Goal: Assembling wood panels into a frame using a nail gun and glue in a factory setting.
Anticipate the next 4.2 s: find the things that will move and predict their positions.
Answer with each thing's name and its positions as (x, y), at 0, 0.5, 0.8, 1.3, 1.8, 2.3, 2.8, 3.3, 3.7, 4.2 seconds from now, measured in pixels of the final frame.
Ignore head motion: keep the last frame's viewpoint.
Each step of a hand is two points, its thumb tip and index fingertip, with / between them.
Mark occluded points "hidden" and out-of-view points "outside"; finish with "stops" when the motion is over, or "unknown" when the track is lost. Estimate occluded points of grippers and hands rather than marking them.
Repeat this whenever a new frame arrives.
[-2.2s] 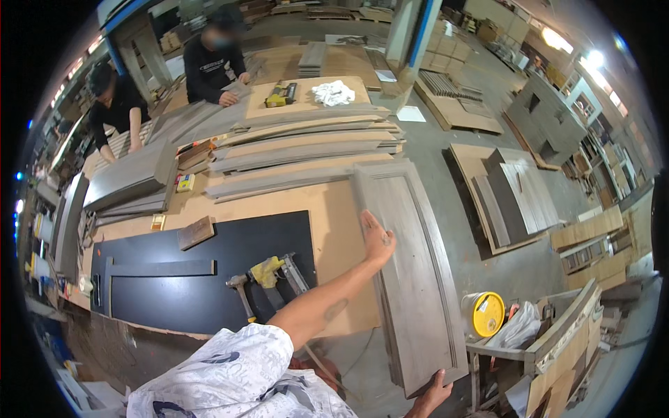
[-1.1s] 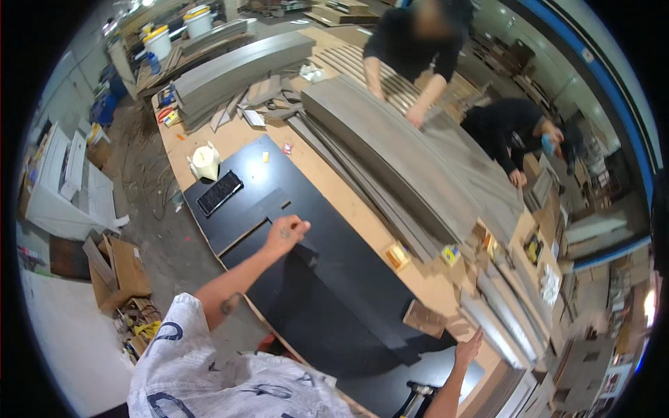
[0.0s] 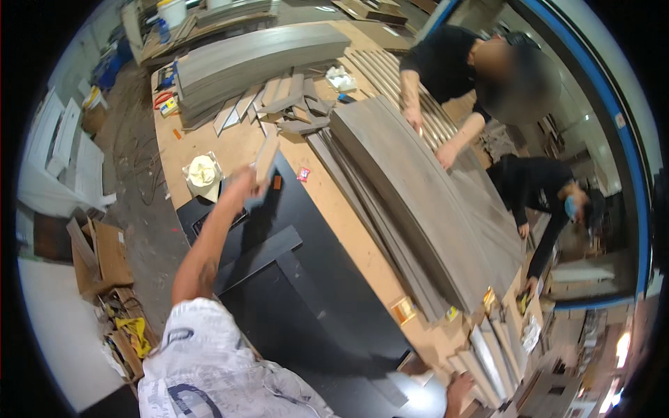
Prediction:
short mitered wood strip: (266, 158) (318, 375) (344, 368) (346, 381) (345, 388) (349, 390) stops
long mitered wood strip: hidden outside outside outside (308, 413) (301, 414) (299, 416) (302, 415) outside outside
left hand: (254, 168)/(261, 172) (313, 362)/(317, 356) (320, 379)/(337, 368) (348, 389)/(362, 378) (360, 396)/(364, 388) (358, 400)/(364, 393) stops
right hand: (456, 377)/(456, 376) outside outside outside outside outside outside outside outside outside

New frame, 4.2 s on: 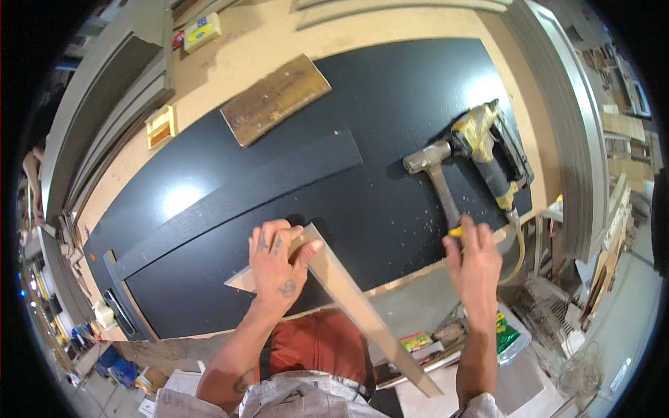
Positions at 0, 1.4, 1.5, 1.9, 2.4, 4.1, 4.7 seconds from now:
short mitered wood strip: (270, 261) (267, 257) (266, 257) (271, 256) (275, 260) (204, 287) (141, 315)
long mitered wood strip: (368, 317) (367, 320) (367, 320) (363, 317) (350, 310) (328, 312) (204, 248)
hammer with yellow and black handle: (447, 207) (361, 76) stops
yellow pneumatic nail gun: (489, 146) (583, 209) (563, 218) (523, 249) (411, 219) (501, 160) (510, 139)
right hand: (448, 242)/(467, 218) (586, 224)/(584, 222) (561, 222)/(560, 221) (530, 274)/(524, 263) (404, 225)/(438, 216) (512, 154)/(526, 149) (308, 228)/(297, 214)

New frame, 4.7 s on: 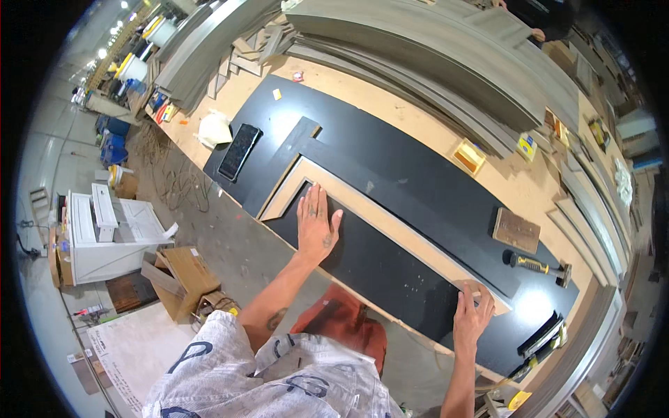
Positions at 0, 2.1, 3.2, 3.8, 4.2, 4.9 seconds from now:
long mitered wood strip: (406, 236) (419, 229) stops
short mitered wood strip: hidden (295, 63) (454, 312) (456, 314) (458, 319) (455, 319)
long mitered wood strip: hidden (539, 317) (436, 393) (424, 371) (425, 365) (424, 365)
left hand: (340, 213)/(323, 190) (286, 87)/(291, 91) (430, 326)/(447, 326) (467, 318)/(475, 303) (468, 331)/(475, 314) (465, 331)/(471, 317)
right hand: (465, 298)/(470, 288) (520, 314)/(534, 330) (398, 413)/(411, 410) (403, 401)/(429, 391) (405, 406)/(430, 395) (409, 410)/(433, 399)

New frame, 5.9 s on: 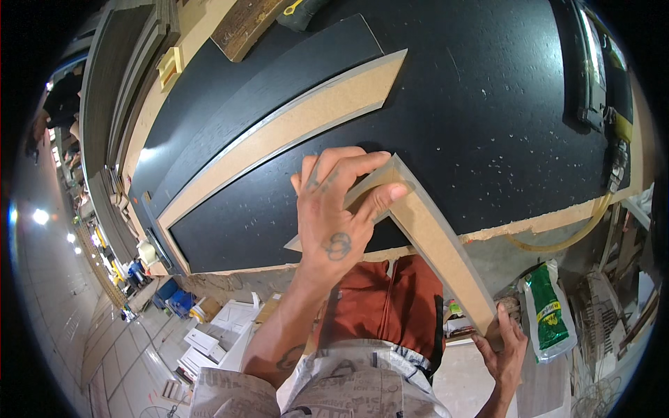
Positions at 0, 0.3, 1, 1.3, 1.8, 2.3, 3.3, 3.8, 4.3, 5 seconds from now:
short mitered wood strip: (343, 202) (343, 202) (341, 205) (333, 206) (338, 208) (340, 208) (345, 210) (364, 187) (604, 51) (432, 105)
long mitered wood strip: (452, 259) (452, 259) (458, 254) (460, 286) (470, 304) (469, 301) (471, 306) (474, 332) (321, 273) (283, 248)
yellow pneumatic nail gun: (604, 73) (604, 73) (604, 73) (604, 73) (596, 71) (507, 115) (528, 99) (598, 41) stops
left hand: (399, 192)/(379, 162) (401, 191)/(378, 163) (407, 188)/(386, 162) (392, 190)/(377, 163) (401, 186)/(384, 160) (406, 188)/(389, 161) (411, 185)/(397, 159) (394, 328)/(335, 273) (289, 304)/(263, 265) (241, 273)/(230, 256)
right hand: (472, 341)/(499, 304) (472, 340)/(499, 303) (485, 332)/(511, 296) (604, 189)/(624, 172) unknown

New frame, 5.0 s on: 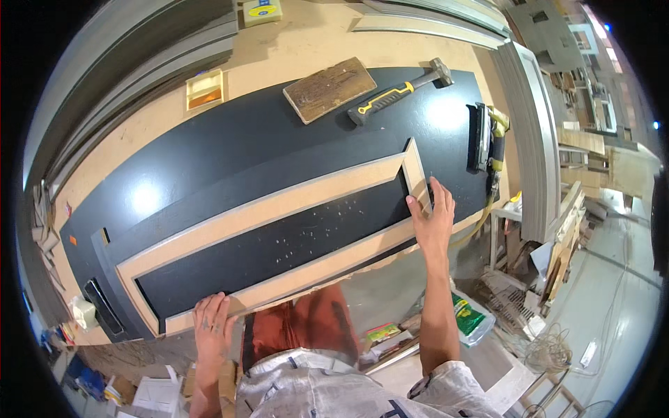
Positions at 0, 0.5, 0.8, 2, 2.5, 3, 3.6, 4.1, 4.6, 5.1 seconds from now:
short mitered wood strip: (139, 302) (139, 302) (139, 302) (247, 199) (253, 189) (249, 191) (244, 194) (246, 191) (138, 299) (146, 301)
long mitered wood strip: (261, 210) (261, 210) (261, 210) (279, 215) (286, 213) (292, 214) (295, 210) (303, 204) (260, 213) (235, 222)
short mitered wood strip: (416, 180) (404, 194) (407, 195) (384, 221) (384, 225) (386, 228) (385, 229) (389, 228) (413, 202) (436, 184)
long mitered wood strip: (308, 275) (301, 283) (302, 283) (317, 264) (314, 264) (314, 269) (312, 271) (315, 268) (289, 292) (267, 296)
yellow pneumatic nail gun: (489, 136) (489, 136) (489, 136) (483, 144) (450, 153) (442, 155) (442, 154) (444, 153) (475, 216) (347, 344)
left hand: (232, 320)/(226, 301) (216, 328)/(210, 309) (216, 328)/(211, 310) (388, 211)/(381, 187) (386, 215)/(382, 192) (379, 220)/(385, 191) (377, 223)/(386, 191) (381, 220)/(388, 191) (228, 278)/(210, 256) (178, 319)/(168, 297)
right hand: (418, 200)/(438, 184) (399, 219)/(417, 201) (400, 218)/(418, 200) (488, 143)/(495, 142) (449, 166)/(465, 156) (441, 173)/(457, 158) (443, 172)/(460, 154) (445, 172)/(463, 154) (463, 199)/(463, 200) (362, 348)/(367, 350)

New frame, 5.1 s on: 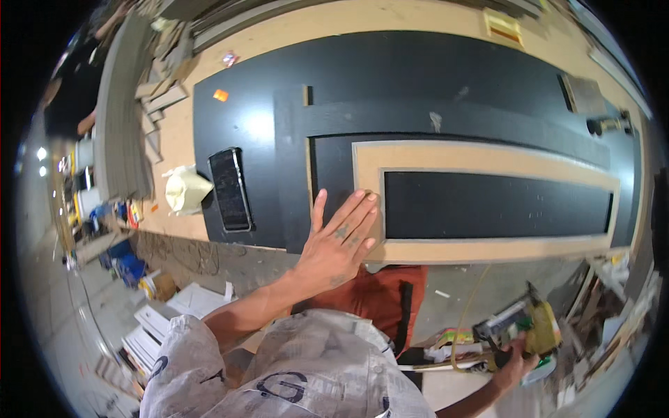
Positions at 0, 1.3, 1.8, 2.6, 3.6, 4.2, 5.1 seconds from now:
short mitered wood strip: (368, 199) (381, 228) (380, 230) (378, 238) (387, 244) (382, 238) hidden
long mitered wood strip: (507, 162) (489, 158) (490, 159) (487, 165) (470, 160) (469, 157) hidden
long mitered wood strip: (507, 250) (475, 250) (475, 251) (470, 250) (459, 251) (458, 246) hidden
yellow pneumatic nail gun: (523, 326) (431, 303) (431, 303) (395, 310) (380, 301) (379, 298) (377, 296)
left hand: (368, 241)/(373, 209) (382, 258)/(404, 215) (382, 259)/(407, 221) (380, 255)/(401, 242) (382, 259)/(407, 213) (380, 258)/(399, 235) unknown
right hand: (521, 336)/(521, 340) (402, 315)/(435, 301) (401, 315)/(433, 301) (374, 314)/(395, 301) (365, 298)/(382, 291) (361, 297)/(380, 286) (360, 294)/(379, 283)

